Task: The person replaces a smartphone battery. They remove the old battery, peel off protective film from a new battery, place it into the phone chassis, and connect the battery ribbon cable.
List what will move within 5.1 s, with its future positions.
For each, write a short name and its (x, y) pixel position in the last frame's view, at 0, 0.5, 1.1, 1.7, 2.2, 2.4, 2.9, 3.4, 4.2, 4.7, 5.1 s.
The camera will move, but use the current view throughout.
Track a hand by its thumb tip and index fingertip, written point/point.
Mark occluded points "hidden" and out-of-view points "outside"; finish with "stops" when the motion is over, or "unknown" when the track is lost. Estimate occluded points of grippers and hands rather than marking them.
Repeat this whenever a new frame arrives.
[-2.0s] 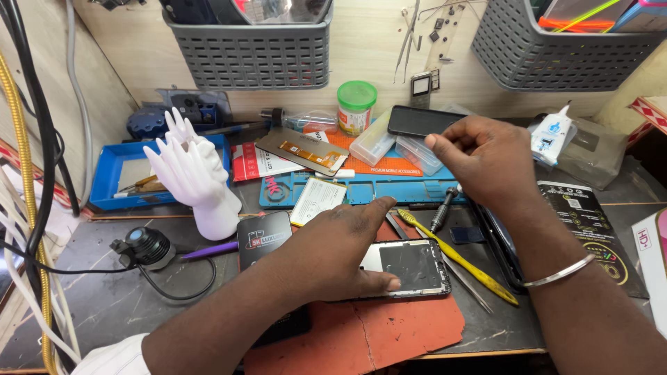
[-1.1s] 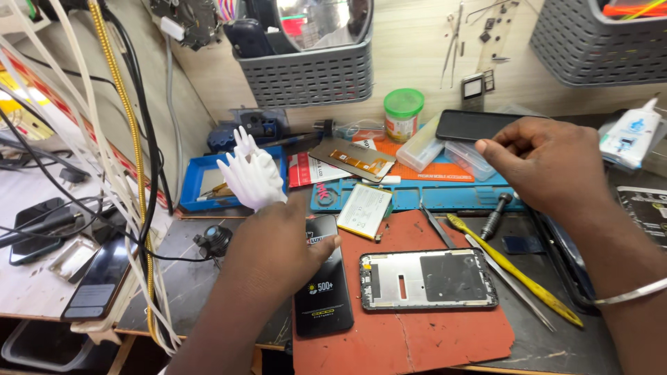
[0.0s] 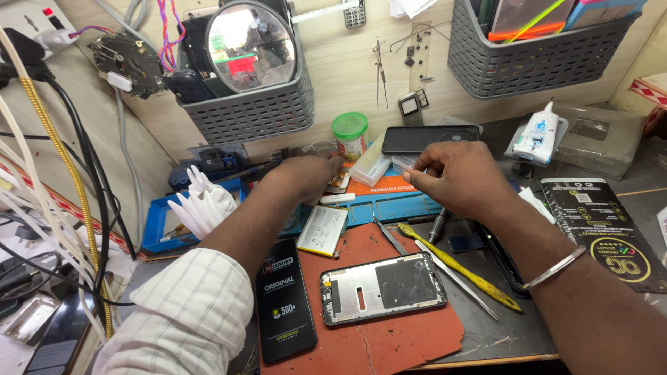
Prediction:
replacement screen with orange flex cable: (336, 177) (327, 176) (341, 174) (418, 179) (417, 170) (416, 160) (439, 128) (449, 130) (375, 175) (372, 180) (369, 170)
open phone chassis: (382, 289) (382, 289) (382, 289) (382, 289) (384, 292) (381, 291) (352, 246) (334, 196) (323, 184) (323, 189) (337, 193)
left hand: (308, 191)/(337, 161) (304, 203)/(330, 152) (311, 205)/(338, 152) (378, 216)/(397, 151) (379, 302)/(372, 249) (377, 303)/(378, 262) (351, 251)/(367, 226) (325, 149)/(360, 162) (278, 140)/(316, 139) (282, 144)/(325, 142) (293, 152)/(328, 145)
right hand: (408, 179)/(423, 173) (406, 181)/(418, 175) (408, 147)/(409, 174) (427, 134)/(387, 152) (439, 127)/(382, 150) (439, 126)/(386, 136) (467, 106)/(423, 108) (497, 106)/(428, 110) (373, 196)/(397, 130) (370, 204)/(397, 134) (367, 192)/(397, 132)

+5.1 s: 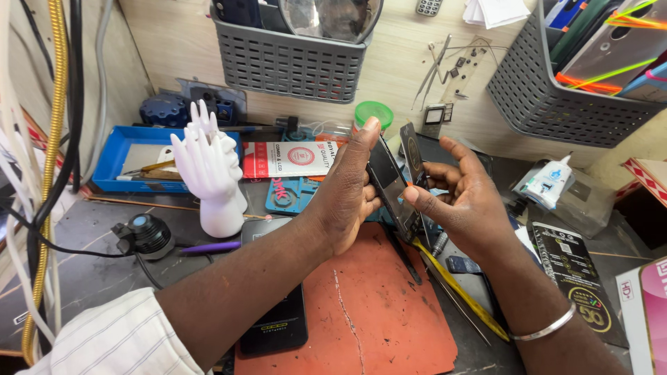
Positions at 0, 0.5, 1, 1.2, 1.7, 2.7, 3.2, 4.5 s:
replacement screen with orange flex cable: (415, 172) (408, 177) (395, 189) (397, 197) (423, 184) (414, 188) (414, 192) (414, 199)
open phone chassis: (392, 187) (390, 195) (386, 208) (385, 202) (405, 196) (406, 193) (402, 191) (402, 196)
left hand: (368, 127)/(372, 132) (364, 130)/(375, 137) (372, 149)/(383, 176) (388, 157)/(377, 170) (387, 146)/(381, 149) (393, 156)/(385, 148) (397, 170)/(394, 135) (391, 167)/(396, 141)
right hand: (411, 195)/(443, 143) (408, 197)/(430, 146) (398, 209)/(420, 157) (398, 213)/(411, 160) (438, 206)/(436, 143) (423, 219)/(437, 142) (413, 230)/(413, 156) (436, 183)/(424, 186)

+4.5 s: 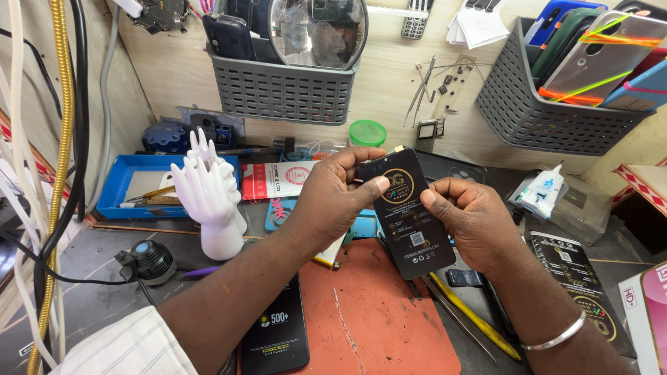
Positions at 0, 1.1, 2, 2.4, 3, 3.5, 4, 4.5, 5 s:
replacement screen with orange flex cable: (409, 213) (383, 193) (386, 183) (389, 180) (395, 179) (395, 179) (398, 178) (407, 160) (399, 167)
open phone chassis: (396, 210) (383, 193) (386, 183) (388, 180) (395, 179) (395, 179) (397, 178) (407, 160) (399, 168)
left hand: (384, 183)/(388, 158) (367, 168)/(359, 147) (371, 172)/(358, 136) (368, 160)/(367, 136) (370, 154)/(379, 138) (369, 156)/(380, 139) (372, 156)/(385, 139) (390, 186)/(388, 178) (378, 170)/(385, 184)
right hand: (429, 196)/(418, 199) (412, 230)/(400, 209) (408, 236)/(397, 195) (410, 227)/(401, 194) (414, 217)/(407, 201) (411, 218)/(408, 203) (414, 217)/(409, 203) (428, 197)/(410, 187) (425, 197)/(409, 190)

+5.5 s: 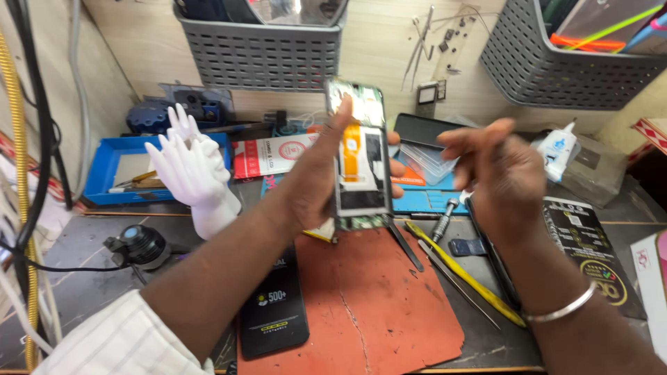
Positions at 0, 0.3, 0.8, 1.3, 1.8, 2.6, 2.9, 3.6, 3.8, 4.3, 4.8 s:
open phone chassis: (360, 156) (332, 132) (379, 182) (416, 167) (410, 265) (393, 290) stops
tiny dark phone component: hidden hidden hidden hidden (353, 196) (382, 202) (395, 184) hidden hidden hidden hidden
left hand: (339, 98)/(397, 140) (268, 68)/(367, 98) (357, 124)/(385, 158) (323, 259)/(329, 244) (351, 200)/(345, 199) (376, 207)/(374, 205) (379, 188)/(366, 189) (377, 199)/(359, 193) (379, 204)/(361, 198) (380, 210)/(362, 200) (383, 215)/(363, 206)
right hand: (504, 135)/(448, 145) (543, 113)/(483, 142) (394, 196)/(384, 192) (433, 162)/(418, 160) (411, 250)/(395, 247) (389, 212)/(384, 201) (400, 186)/(404, 181) (437, 78)/(440, 75) (442, 66)/(447, 61) (443, 58)/(451, 60) (452, 53)/(455, 50)

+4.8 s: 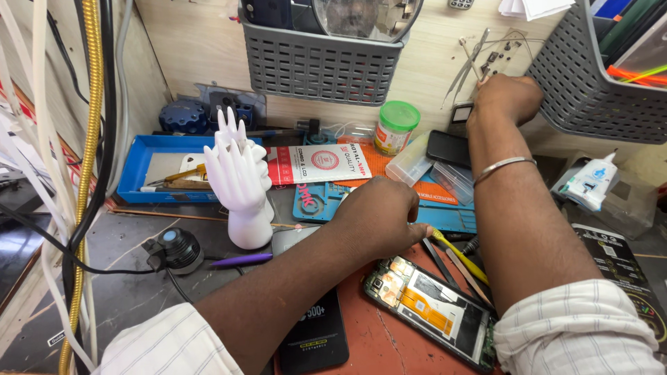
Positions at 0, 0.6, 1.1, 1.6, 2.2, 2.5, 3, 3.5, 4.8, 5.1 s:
tiny dark phone component: hidden hidden hidden hidden hidden hidden (468, 191) (464, 193) (373, 266) (368, 270)
left hand: (429, 236)/(406, 224) (429, 235)/(407, 222) (430, 238)/(407, 226) (429, 239)/(405, 226) (425, 207)/(410, 203) (429, 167)/(435, 173) (456, 187)/(463, 188) (453, 186)/(453, 186) (349, 231)/(344, 222) (347, 232)/(344, 223)
right hand: (491, 77)/(495, 75) (500, 105)/(499, 110) (481, 81)/(488, 87) (482, 85)/(490, 89) (479, 95)/(486, 103) (482, 158)/(491, 157) (476, 202)/(484, 199) (469, 206)/(482, 201) (377, 274)/(367, 259) (374, 279)/(367, 266)

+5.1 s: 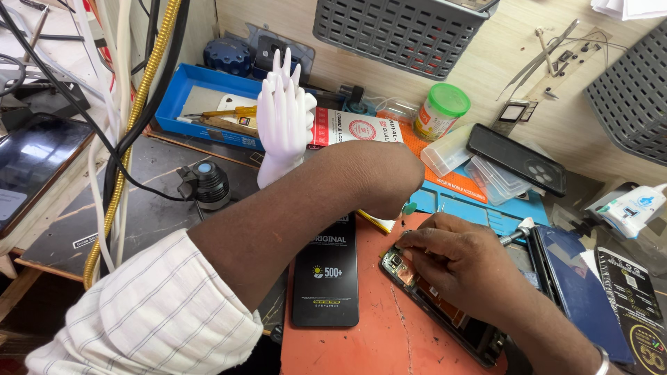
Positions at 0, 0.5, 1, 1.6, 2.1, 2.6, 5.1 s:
left hand: (384, 208)/(381, 198) (389, 215)/(385, 201) (391, 220)/(386, 203) (391, 218)/(386, 203) (385, 213)/(384, 206) (391, 212)/(386, 203) unknown
right hand: (407, 259)/(401, 245) (417, 266)/(406, 245) (419, 268)/(396, 243) (425, 274)/(401, 255) (422, 265)/(407, 252) (424, 266)/(403, 250) (435, 247)/(434, 225)

